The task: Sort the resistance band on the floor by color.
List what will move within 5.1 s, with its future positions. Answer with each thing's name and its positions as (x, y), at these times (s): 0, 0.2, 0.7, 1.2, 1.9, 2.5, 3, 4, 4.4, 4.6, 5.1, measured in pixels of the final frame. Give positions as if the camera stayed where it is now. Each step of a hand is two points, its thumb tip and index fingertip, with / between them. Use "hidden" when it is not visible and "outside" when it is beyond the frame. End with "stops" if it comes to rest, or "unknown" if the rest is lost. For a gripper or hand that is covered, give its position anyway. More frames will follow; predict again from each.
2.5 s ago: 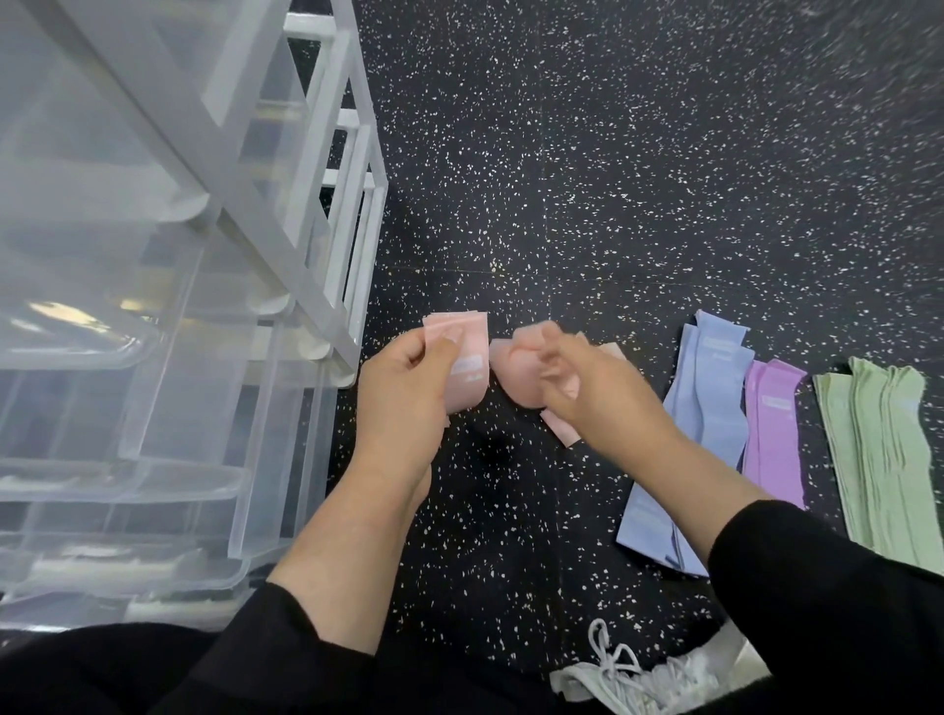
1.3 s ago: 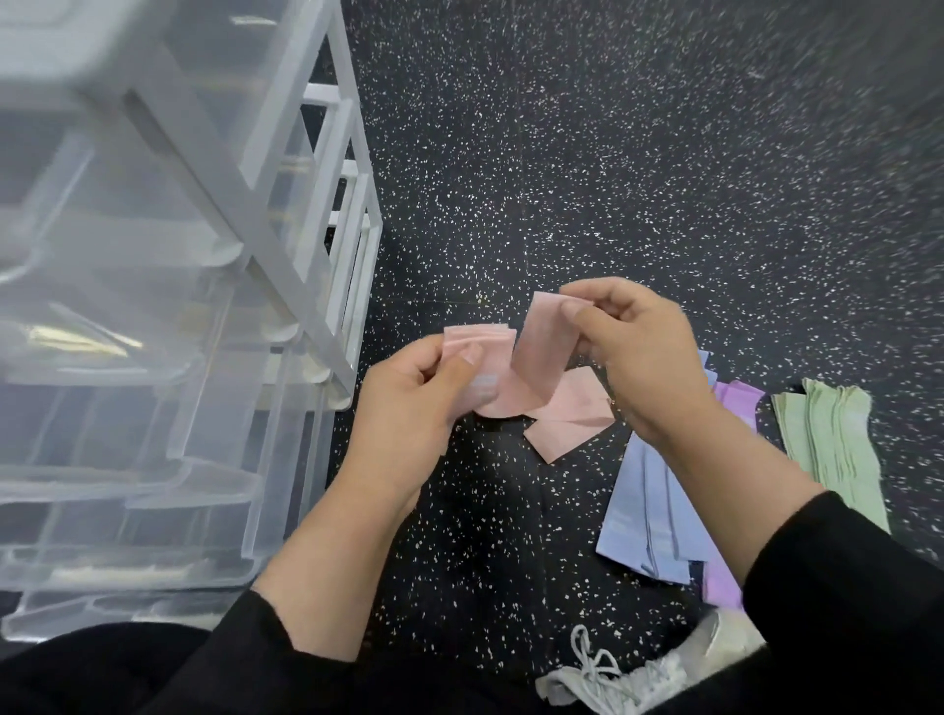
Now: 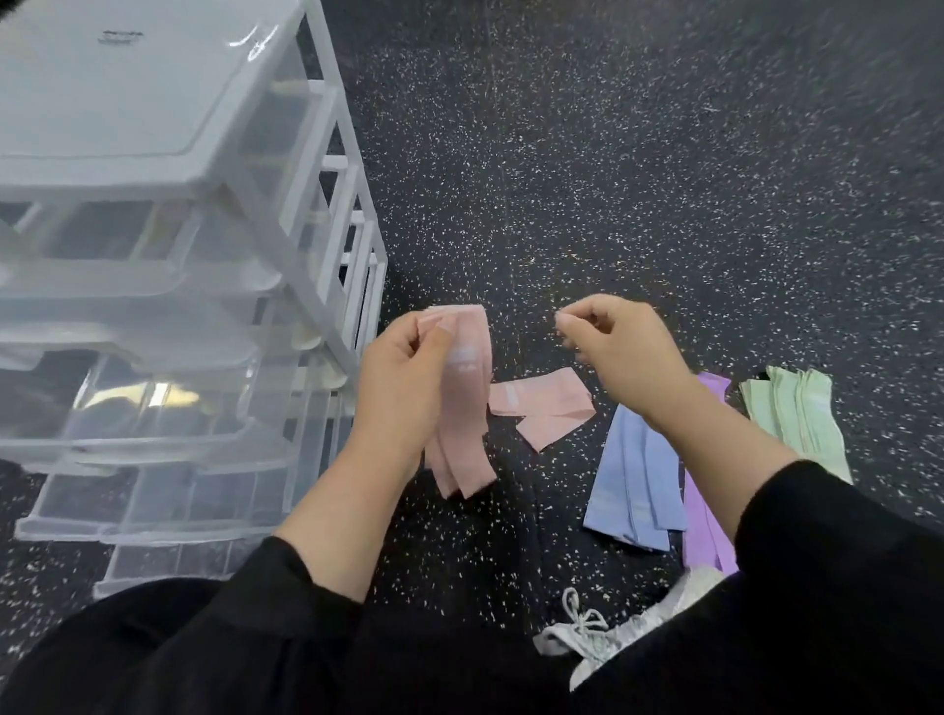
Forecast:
stack of pink resistance bands: (462, 395) (458, 388) (458, 405) (453, 403) (478, 361) (497, 457) (603, 329) (546, 374) (553, 404) (537, 413) (523, 405)
pink resistance band: (549, 402) (549, 402) (549, 402) (522, 412) (507, 417) hidden hidden hidden hidden hidden hidden
left hand: (445, 319)/(465, 331) (444, 351)/(462, 359) (444, 381)/(459, 390) (436, 384)/(441, 395) (463, 246)/(493, 258) (436, 267)/(533, 255) unknown
right hand: (563, 317)/(554, 328) (552, 396)/(542, 389) (518, 397)/(482, 383) (511, 394)/(504, 398) (553, 296)/(526, 291) (483, 265)/(535, 202) unknown

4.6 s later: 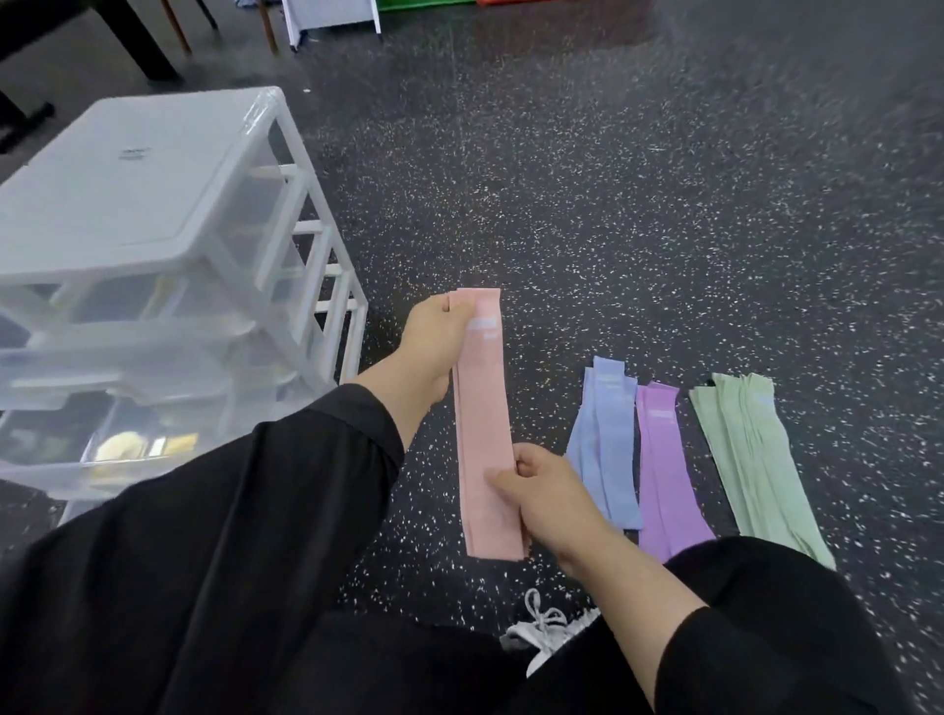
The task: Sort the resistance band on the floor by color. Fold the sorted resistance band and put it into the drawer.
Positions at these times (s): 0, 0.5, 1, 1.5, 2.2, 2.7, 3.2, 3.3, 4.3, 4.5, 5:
stack of pink resistance bands: (484, 423) (483, 400) (496, 425) (498, 430) (487, 520) stops
stack of green resistance bands: (755, 461) (755, 461) (755, 461) (755, 461) (755, 461) (759, 475) (738, 473) (734, 474) (801, 385) (806, 313) (534, 379)
left hand: (471, 309)/(486, 314) (470, 324)/(483, 325) (478, 367)/(466, 347) (493, 413)/(497, 406) (661, 415)/(660, 406) (721, 427)/(708, 420) (713, 415)/(718, 416) (720, 410)/(703, 414) (808, 339)/(806, 344) (803, 251)/(806, 269) (519, 264)/(547, 270)
right hand: (492, 473)/(483, 463) (492, 455)/(485, 441) (516, 463)/(527, 452) (511, 423)/(519, 413) (702, 409)/(699, 413) (774, 434)/(782, 439) (744, 430)/(737, 428) (744, 426)/(738, 421) (808, 395)/(803, 381) (816, 298)/(808, 285) (526, 270)/(503, 283)

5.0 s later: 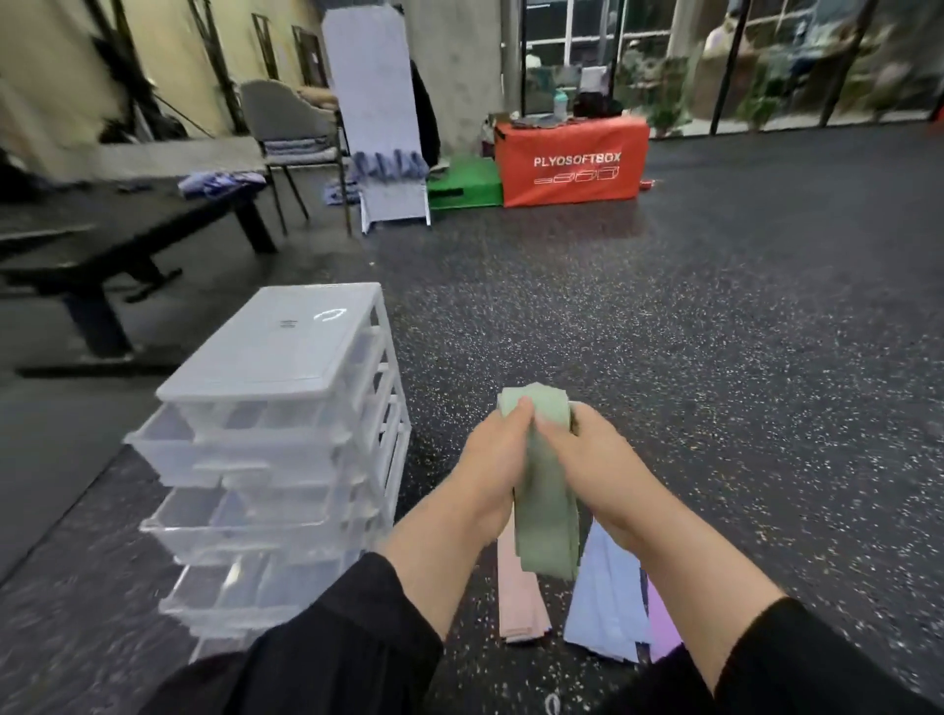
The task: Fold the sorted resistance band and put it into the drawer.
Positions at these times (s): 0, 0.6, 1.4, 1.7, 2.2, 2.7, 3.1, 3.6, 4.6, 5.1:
stack of green resistance bands: (541, 475) (464, 506) (442, 522) (429, 509) (463, 509) (463, 504) (465, 517) (461, 511) (452, 529) (446, 563)
left hand: (531, 405)/(548, 409) (447, 439)/(468, 435) (448, 436)/(434, 436) (445, 431)/(436, 429) (458, 475)/(449, 439) (438, 460)/(451, 460) (434, 466)/(443, 471) (446, 452)/(457, 450) (421, 496)/(423, 477) (401, 510)/(439, 504)
right hand: (535, 409)/(522, 415) (451, 443)/(460, 425) (425, 503)/(459, 427) (429, 466)/(455, 419) (468, 422)/(461, 419) (466, 432)/(448, 442) (450, 438)/(457, 490) (468, 440)/(453, 461) (409, 454)/(415, 492) (413, 509)/(420, 519)

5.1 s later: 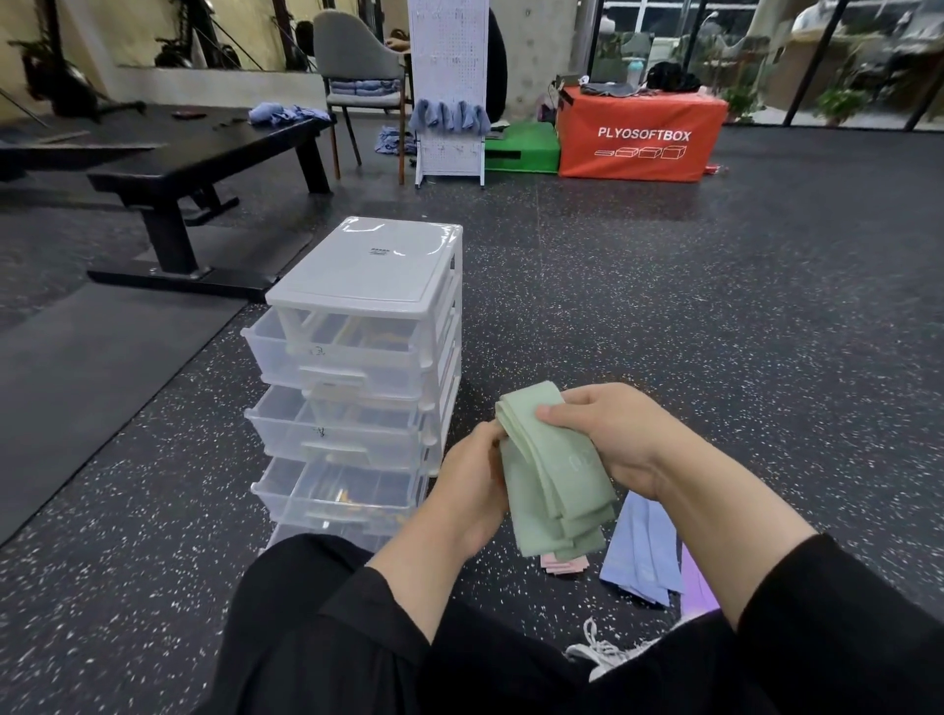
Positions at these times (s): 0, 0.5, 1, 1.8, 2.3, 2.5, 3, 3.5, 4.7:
stack of green resistance bands: (552, 469) (530, 459) (472, 431) (364, 373) (332, 311) (333, 316) (325, 322) (331, 337) (356, 340)
left hand: (511, 420)/(541, 421) (520, 403)/(533, 409) (437, 375)/(450, 383) (310, 342)/(326, 342) (292, 306)/(287, 300) (296, 311)/(291, 312) (294, 312)/(293, 316) (302, 335)/(281, 299) (474, 375)/(474, 367)
right hand: (534, 416)/(532, 428) (508, 427)/(543, 394) (463, 448)/(460, 426) (348, 374)/(352, 350) (332, 310)/(336, 287) (335, 312)/(337, 287) (329, 322)/(327, 293) (326, 339)/(339, 324) (511, 381)/(516, 357)

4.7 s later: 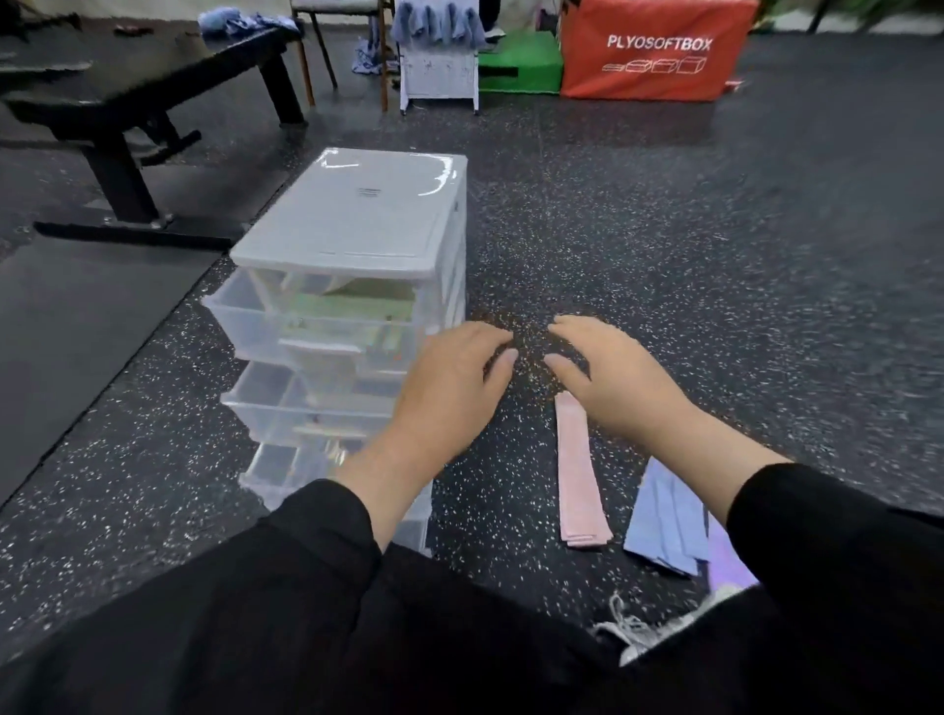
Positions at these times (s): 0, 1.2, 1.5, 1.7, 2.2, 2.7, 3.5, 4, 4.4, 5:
stack of blue resistance bands: (667, 516) (667, 516) (680, 497) (681, 499) (684, 491) (690, 431) (723, 357) (719, 411) (677, 428) (700, 430)
left hand: (505, 353)/(502, 341) (669, 459)/(649, 458) (682, 461)/(659, 470) (698, 468)/(676, 475) (698, 460)/(682, 456) (686, 412)/(691, 406) (744, 287)/(726, 282) (752, 279)/(740, 278) (693, 290)/(705, 288) (691, 308)/(713, 306)
right hand: (548, 356)/(550, 325) (723, 479)/(709, 484) (709, 481)/(706, 486) (704, 474)/(696, 467) (706, 459)/(708, 457) (703, 403)/(694, 410) (723, 324)/(706, 309) (725, 322)/(730, 320) (700, 331)/(705, 267) (701, 315)/(722, 245)

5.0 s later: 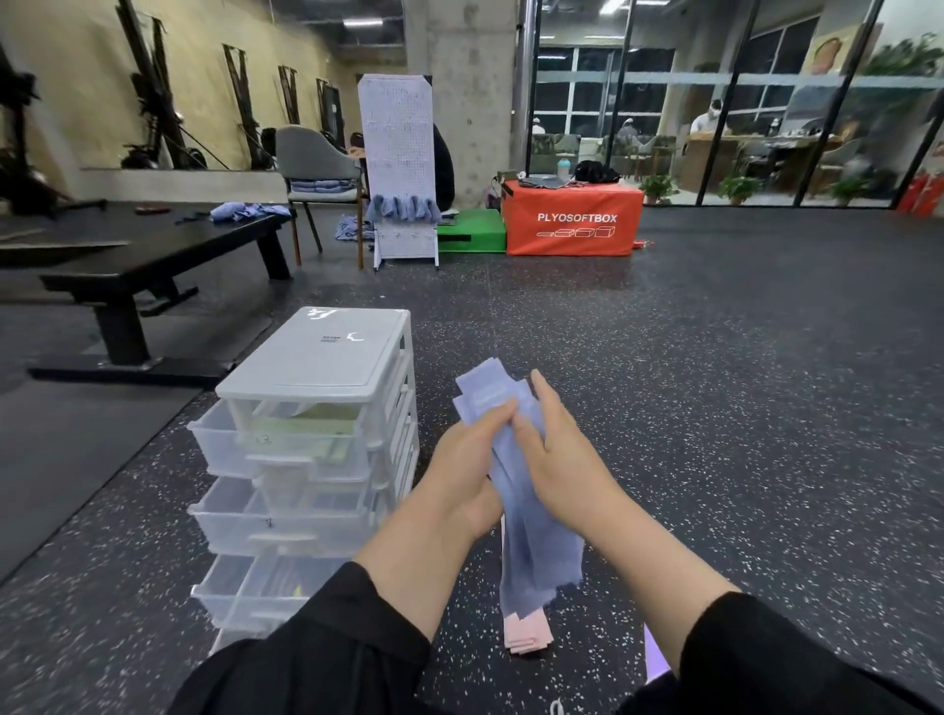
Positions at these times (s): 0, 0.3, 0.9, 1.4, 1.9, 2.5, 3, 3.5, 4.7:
stack of blue resistance bands: (522, 489) (516, 486) (512, 461) (486, 488) (534, 483) (513, 487) (494, 493) (397, 512) (308, 495)
left hand: (515, 410)/(534, 408) (525, 413)/(538, 402) (507, 382)/(515, 377) (461, 379)/(477, 380) (480, 422)/(490, 469) (499, 445)/(491, 429) (480, 437)/(488, 432) (374, 445)/(372, 452) (268, 547)/(279, 535)
right hand: (517, 413)/(534, 370) (520, 402)/(525, 350) (509, 445)/(504, 435) (493, 477)/(483, 466) (529, 431)/(516, 428) (513, 414)/(521, 453) (507, 427)/(497, 434) (382, 516)/(385, 498) (313, 494)/(322, 480)

